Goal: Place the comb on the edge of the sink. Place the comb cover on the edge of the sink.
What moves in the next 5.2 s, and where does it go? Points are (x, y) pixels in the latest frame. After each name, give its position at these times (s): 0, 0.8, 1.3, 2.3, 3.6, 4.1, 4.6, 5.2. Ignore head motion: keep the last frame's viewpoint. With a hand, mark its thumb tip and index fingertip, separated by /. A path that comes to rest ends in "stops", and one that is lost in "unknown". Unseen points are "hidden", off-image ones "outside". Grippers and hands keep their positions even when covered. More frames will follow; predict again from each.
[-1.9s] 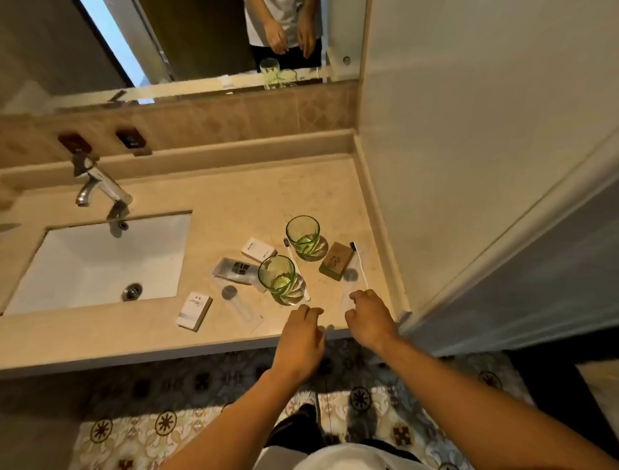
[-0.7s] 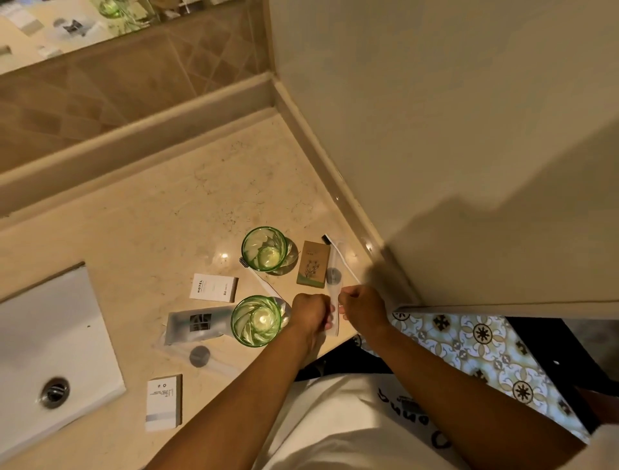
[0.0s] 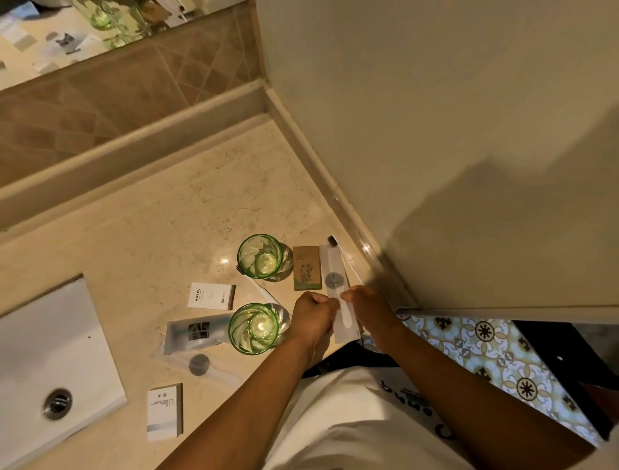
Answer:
comb in translucent sleeve with grey dot: (337, 289) (295, 218) (264, 169) (264, 165) (283, 153) (281, 149) stops
left hand: (332, 306)/(332, 304) (297, 229)/(295, 225) (263, 177)/(260, 177) (257, 163)/(254, 159) (271, 151)/(273, 136) (268, 151)/(266, 135) (204, 206)/(199, 196) (183, 348)/(188, 346)
right hand: (343, 294)/(338, 299) (299, 214)/(294, 221) (276, 182)/(274, 186) (271, 178)/(272, 168) (275, 190)/(282, 172) (270, 187)/(274, 168) (256, 195)/(249, 186) (221, 305)/(212, 306)

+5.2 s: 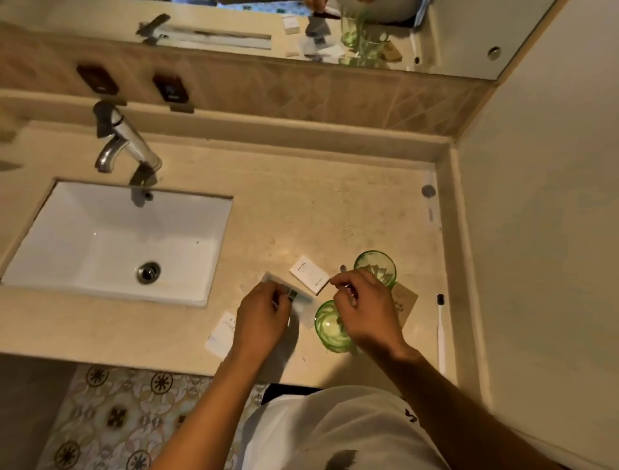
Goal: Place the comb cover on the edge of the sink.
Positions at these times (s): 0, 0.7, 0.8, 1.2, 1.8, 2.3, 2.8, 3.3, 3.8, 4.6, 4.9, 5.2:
translucent comb sleeve with grey dot: (270, 325) (270, 325) (270, 325) (272, 334) (254, 300) (325, 231) (382, 205) (395, 198) (393, 199) (401, 200) stops
left hand: (282, 299)/(285, 301) (253, 354)/(250, 333) (259, 353)/(255, 335) (264, 346)/(272, 344) (252, 309)/(259, 303) (319, 238)/(324, 233) (378, 207)/(382, 208) (391, 200)/(388, 202) (389, 191)/(392, 179) (402, 191)/(404, 175) stops
right hand: (340, 288)/(331, 284) (278, 359)/(283, 349) (278, 356)/(282, 344) (276, 350)/(280, 335) (256, 311)/(254, 286) (334, 235)/(328, 225) (394, 204)/(389, 197) (404, 204)/(406, 195) (386, 211)/(392, 200) (391, 211)/(399, 202) (391, 212)/(400, 203) (397, 211)/(401, 206)

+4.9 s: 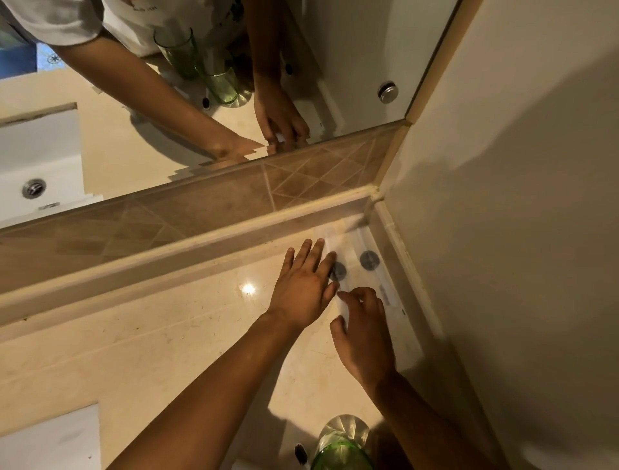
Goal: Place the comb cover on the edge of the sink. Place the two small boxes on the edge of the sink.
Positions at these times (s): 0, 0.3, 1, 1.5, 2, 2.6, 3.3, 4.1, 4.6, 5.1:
small white box: outside outside outside outside outside (263, 448) (241, 362) (273, 278) (283, 269) (284, 262)
left hand: (335, 280)/(331, 250) (332, 286)/(325, 257) outside outside outside outside (213, 415)/(211, 371) (272, 282)/(278, 283) (267, 273)/(280, 272) (268, 270)/(276, 280)
right hand: (333, 317)/(340, 295) (339, 319)/(342, 306) (356, 450)/(337, 444) outside outside outside/(257, 461) (243, 367)/(239, 350) (267, 291)/(268, 273) (284, 290)/(286, 260) (290, 275)/(291, 247)

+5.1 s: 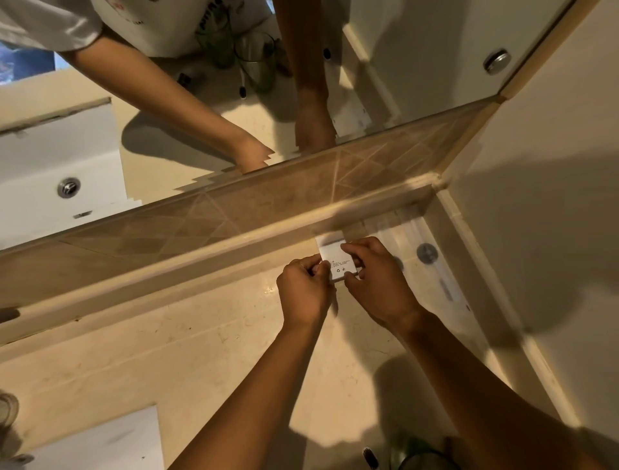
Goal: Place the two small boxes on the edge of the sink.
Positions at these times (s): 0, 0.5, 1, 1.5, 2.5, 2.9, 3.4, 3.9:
small white box: outside outside outside outside outside outside outside (303, 337)
left hand: (322, 266)/(330, 276) (324, 262)/(333, 269) (313, 278)/(319, 287) outside outside outside outside (291, 345)/(285, 335)
right hand: (346, 271)/(345, 242) (350, 266)/(349, 237) (356, 272)/(359, 244) outside outside outside outside (316, 367)/(312, 320)

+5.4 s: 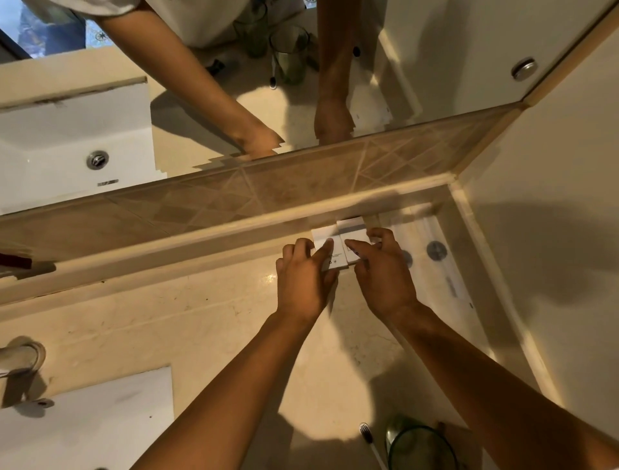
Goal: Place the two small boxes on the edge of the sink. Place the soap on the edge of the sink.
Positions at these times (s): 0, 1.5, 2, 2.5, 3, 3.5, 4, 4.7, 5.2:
brown and green soap box: outside outside outside outside (479, 408) (374, 298) (345, 241) (341, 231) (340, 232)
left hand: (332, 267)/(327, 241) outside/(276, 468) outside outside (384, 424)/(392, 431) (350, 303)/(343, 288) (319, 251)/(333, 240) (310, 240)/(320, 235) (303, 248)/(312, 243)
right hand: (361, 259)/(350, 240) (383, 448)/(370, 425) outside outside/(480, 457) (462, 438)/(483, 396) (385, 318)/(398, 277) (361, 255)/(365, 232) (356, 245)/(360, 220) (357, 250)/(366, 224)

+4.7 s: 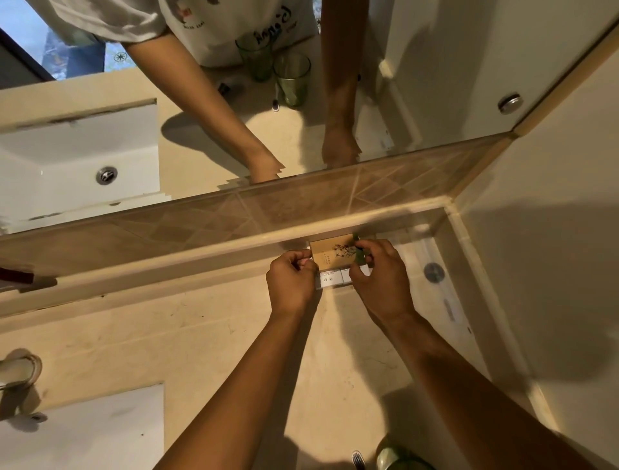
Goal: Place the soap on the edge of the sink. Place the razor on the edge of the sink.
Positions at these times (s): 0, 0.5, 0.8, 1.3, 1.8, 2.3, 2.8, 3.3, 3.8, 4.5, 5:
razor in frosted packet with black label: outside outside outside outside outside outside (265, 467) (278, 347) (275, 343) (281, 315) (280, 294)
left hand: (305, 260)/(315, 255) (297, 269)/(306, 263) (262, 332)/(271, 325) outside outside outside outside/(261, 451) (266, 359)/(271, 335) (278, 355)/(279, 334) (280, 330)/(280, 306) (280, 310)/(279, 287)
right hand: (351, 266)/(355, 241) (351, 272)/(361, 245) (349, 319)/(348, 297) outside outside outside (274, 440)/(291, 429) (285, 334)/(298, 335) (288, 337)/(289, 322) (291, 315)/(289, 295) (293, 295)/(290, 276)

